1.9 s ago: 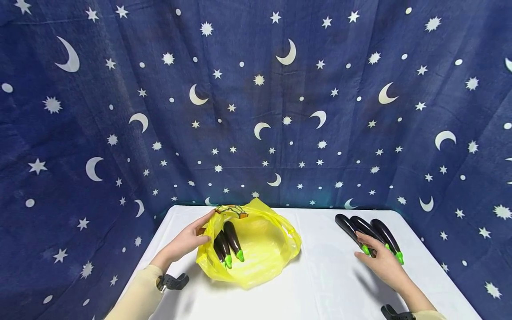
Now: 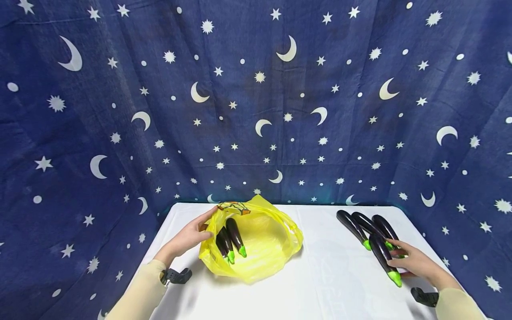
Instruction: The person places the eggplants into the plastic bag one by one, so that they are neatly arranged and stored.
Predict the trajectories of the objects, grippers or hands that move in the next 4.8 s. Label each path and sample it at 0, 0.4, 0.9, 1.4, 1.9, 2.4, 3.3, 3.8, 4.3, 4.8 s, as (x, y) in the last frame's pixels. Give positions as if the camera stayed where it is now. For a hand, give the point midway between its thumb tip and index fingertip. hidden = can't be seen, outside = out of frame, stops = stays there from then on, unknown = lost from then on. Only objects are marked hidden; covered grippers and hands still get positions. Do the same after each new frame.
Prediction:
dark purple eggplant with green stem: (384, 257) (383, 257) (384, 257) (384, 258) (384, 257) (383, 257) (383, 257) (383, 257) (386, 256) (364, 243)
right hand: (391, 253) (392, 254) (392, 255) (391, 255) (390, 255) (390, 255) (387, 255) (388, 255) (391, 252) (369, 241)

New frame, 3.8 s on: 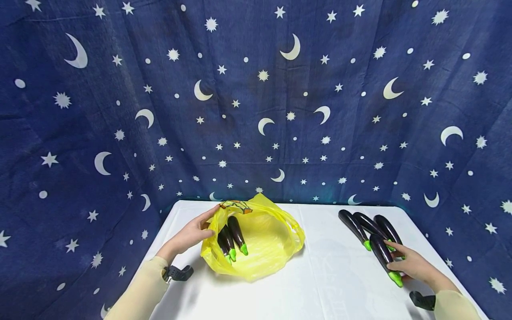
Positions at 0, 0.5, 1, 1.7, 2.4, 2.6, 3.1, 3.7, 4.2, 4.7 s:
dark purple eggplant with green stem: (385, 257) (388, 256) (366, 243) (318, 239) (272, 246) (262, 244) (251, 235) (248, 230) stops
right hand: (389, 255) (393, 252) (371, 241) (323, 237) (277, 243) (267, 242) (254, 234) (250, 227) stops

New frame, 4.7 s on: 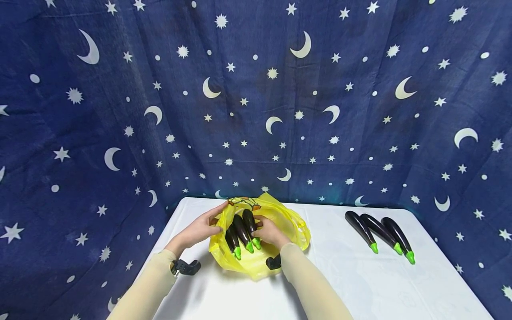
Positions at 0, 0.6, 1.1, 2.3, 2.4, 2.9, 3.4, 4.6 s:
right hand: (253, 227) (253, 227) (255, 228) (286, 238) (295, 237) (338, 230) (363, 227) (373, 234)

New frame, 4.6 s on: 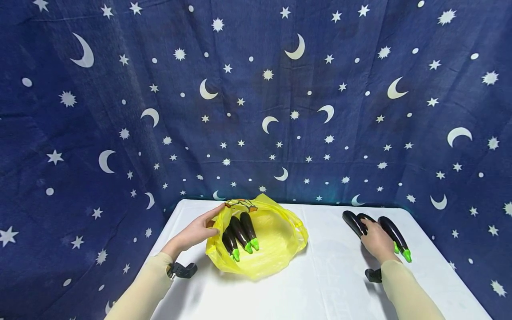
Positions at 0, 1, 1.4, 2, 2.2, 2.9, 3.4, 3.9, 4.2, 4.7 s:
dark purple eggplant with green stem: (358, 228) (350, 236) (349, 237) (347, 241) (347, 241) (347, 240) (346, 239) (347, 239) (347, 236) (339, 227)
right hand: (368, 230) (357, 235) (356, 236) (353, 240) (354, 240) (353, 241) (352, 240) (353, 239) (352, 236) (345, 228)

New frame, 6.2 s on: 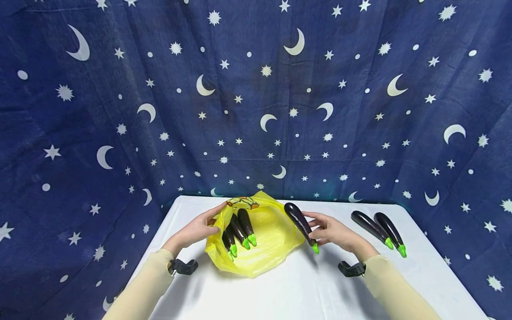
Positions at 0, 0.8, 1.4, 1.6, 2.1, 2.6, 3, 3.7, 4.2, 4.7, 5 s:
dark purple eggplant with green stem: (302, 225) (278, 232) (264, 235) (261, 233) (257, 226) stops
right hand: (308, 225) (283, 232) (267, 235) (264, 233) (261, 226) (260, 224) (259, 223) (258, 224) (259, 227) (261, 231) (266, 230)

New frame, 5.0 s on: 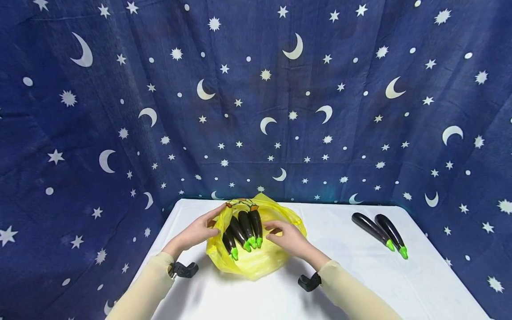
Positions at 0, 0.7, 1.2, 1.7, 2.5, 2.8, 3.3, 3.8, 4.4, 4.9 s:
dark purple eggplant with green stem: (373, 229) (373, 229) (373, 229) (371, 228) (369, 226) (369, 226) (367, 228) (363, 231) stops
right hand: (266, 232) (301, 215) (325, 215) (350, 222) (375, 226) (378, 229) (377, 232) (372, 232) (368, 232) (367, 233)

